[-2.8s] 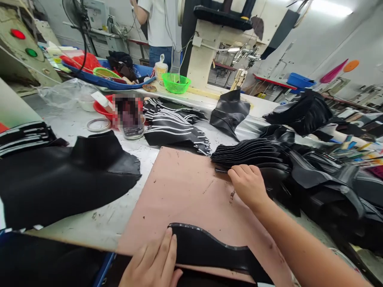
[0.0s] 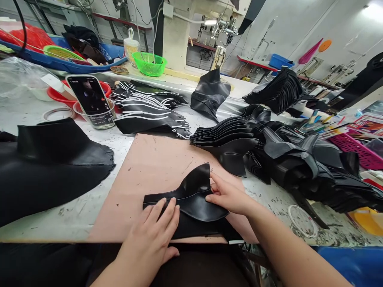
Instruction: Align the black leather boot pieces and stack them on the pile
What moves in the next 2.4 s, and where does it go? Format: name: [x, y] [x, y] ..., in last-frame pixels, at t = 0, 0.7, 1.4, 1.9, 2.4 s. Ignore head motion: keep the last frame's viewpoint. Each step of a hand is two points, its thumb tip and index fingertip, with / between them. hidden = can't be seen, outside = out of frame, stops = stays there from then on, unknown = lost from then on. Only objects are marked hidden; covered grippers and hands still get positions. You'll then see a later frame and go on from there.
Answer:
flat black leather piece with taped edge: [194, 229] [206, 225] [184, 229] [154, 234] hidden
curved glossy black leather piece: [191, 196] [194, 196] [194, 201] [164, 210] [169, 221]
large black leather boot upper: [42, 169] [42, 169] [42, 169] [11, 183] [8, 181]
left hand: [177, 253]/[179, 210] [200, 253]/[200, 212] [151, 225]/[151, 207] outside outside
right hand: [206, 199]/[198, 177] [221, 210]/[212, 182] [230, 231]/[211, 222] [170, 204]/[166, 209] [172, 212]/[165, 215]

